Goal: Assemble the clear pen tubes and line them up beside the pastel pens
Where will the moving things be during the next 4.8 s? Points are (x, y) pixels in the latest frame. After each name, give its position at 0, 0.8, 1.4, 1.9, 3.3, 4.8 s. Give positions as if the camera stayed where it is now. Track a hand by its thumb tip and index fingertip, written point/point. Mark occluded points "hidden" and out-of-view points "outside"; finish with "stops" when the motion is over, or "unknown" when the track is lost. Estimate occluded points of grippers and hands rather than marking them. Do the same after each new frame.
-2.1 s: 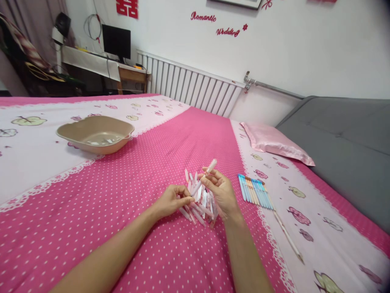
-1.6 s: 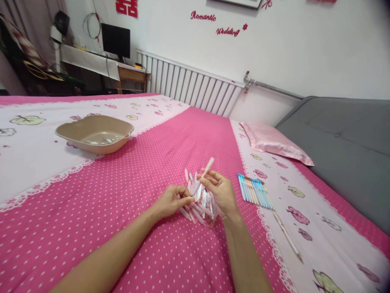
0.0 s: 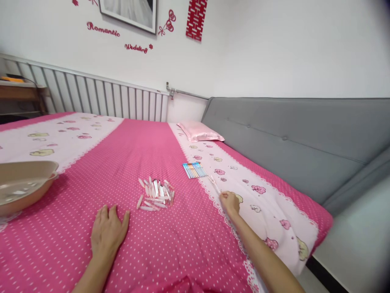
right hand: (221, 194)/(220, 195) (219, 192)/(218, 193) (217, 190)/(222, 189) (212, 185)/(217, 184) (214, 186)/(222, 183) (163, 192)/(157, 189)

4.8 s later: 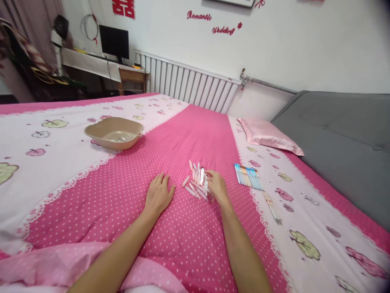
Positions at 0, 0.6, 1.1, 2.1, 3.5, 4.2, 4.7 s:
clear pen barrel with tip: hidden hidden (187, 179) (184, 171) stops
white pen refill: hidden hidden hidden hidden (202, 177) (209, 168) (220, 173)
left hand: (173, 185)/(168, 175) (193, 173)/(188, 176) (190, 178)/(189, 180) (183, 174)/(184, 164) (186, 170)/(184, 165) stops
right hand: (209, 177)/(204, 171) (207, 179)/(202, 176) (208, 180)/(201, 177) (205, 178)/(201, 171) (207, 177)/(201, 173) (212, 174)/(209, 164) (219, 175)/(222, 169)

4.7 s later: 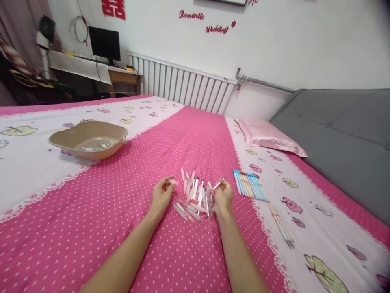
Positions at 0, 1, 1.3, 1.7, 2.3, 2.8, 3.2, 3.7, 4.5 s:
clear pen barrel with tip: (172, 182) (177, 181) (179, 182) (181, 184) (186, 186) (179, 181) stops
white pen refill: (217, 186) (212, 174) (203, 177) (202, 177) (201, 178) (182, 171) stops
left hand: (175, 183)/(174, 177) (178, 184)/(178, 178) (179, 186)/(181, 179) (181, 187)/(182, 180) (185, 190)/(186, 186) (181, 185)/(181, 179) stops
right hand: (216, 188)/(219, 180) (212, 173)/(206, 172) (203, 176)/(204, 167) (202, 178)/(212, 162) (200, 179)/(206, 163) (219, 177)/(220, 165) (219, 198)/(218, 200) (212, 194)/(213, 192) (205, 199)/(205, 195)

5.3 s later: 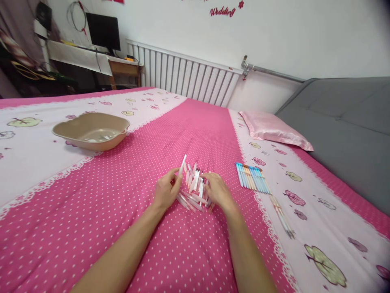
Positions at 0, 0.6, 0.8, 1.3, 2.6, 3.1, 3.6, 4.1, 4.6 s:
white pen refill: (183, 162) (183, 162) (183, 162) (182, 164) (185, 167) (187, 167) (187, 167) (187, 167) (192, 172)
translucent pink pen tube: hidden hidden hidden (196, 181) (208, 170) (212, 178) hidden hidden hidden
clear pen upper tube: hidden hidden hidden hidden hidden hidden (212, 182) (211, 171) (217, 164)
left hand: (181, 176)/(181, 170) (181, 176)/(181, 170) (180, 175)/(181, 170) (177, 175)/(180, 172) (179, 177)/(182, 176) (179, 178)/(182, 176) (179, 178)/(182, 176) (179, 178)/(182, 177) (181, 183)/(186, 179)
right hand: (206, 184)/(199, 177) (197, 190)/(195, 182) (201, 186)/(195, 180) (200, 188)/(191, 184) (211, 166)/(210, 166) (215, 178)/(212, 174) (213, 187)/(215, 188) (212, 178)/(210, 176) (210, 168)/(212, 167)

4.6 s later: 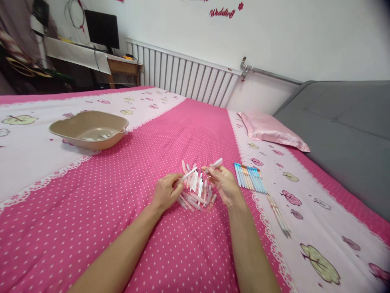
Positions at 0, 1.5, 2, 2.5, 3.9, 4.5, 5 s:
clear pen upper tube: (216, 164) (204, 167) stops
left hand: (180, 183)/(184, 179) (182, 185)/(187, 182) (183, 185)/(187, 182) (183, 186)/(188, 184) (187, 186)/(189, 182) stops
right hand: (209, 168)/(211, 167) (196, 172)/(198, 170) (195, 173)/(197, 171) (193, 174)/(196, 171) (194, 175)/(197, 162) (193, 176)/(194, 162) (191, 175)/(195, 167)

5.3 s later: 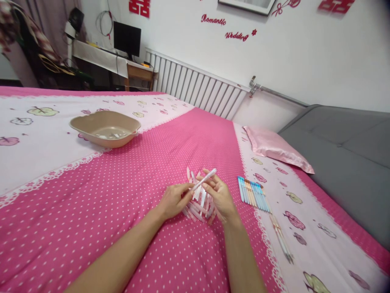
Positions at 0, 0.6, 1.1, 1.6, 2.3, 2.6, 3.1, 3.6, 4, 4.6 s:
clear pen barrel with tip: (196, 186) (197, 186) (196, 186) (196, 186) (197, 186) (196, 185) (197, 186) (194, 181) (178, 180) (233, 215)
clear pen upper tube: (210, 174) (209, 175) (208, 174) (209, 175) (210, 175) (210, 173) (207, 173) (201, 169) (172, 163) (232, 189)
left hand: (193, 192)/(196, 189) (192, 192)/(196, 189) (192, 191)/(196, 188) (193, 191)/(197, 190) (195, 192)/(197, 189) (195, 190)/(197, 188) (195, 189)/(195, 203) (194, 186)/(196, 189) (184, 183)/(177, 180) (181, 211)/(180, 200)
right hand: (202, 183)/(203, 170) (201, 183)/(202, 170) (200, 184)/(201, 171) (199, 184)/(201, 171) (199, 183)/(200, 174) (199, 183)/(200, 173) (198, 184)/(198, 173) (197, 181)/(197, 173) (179, 197)/(183, 187) (235, 224)/(231, 218)

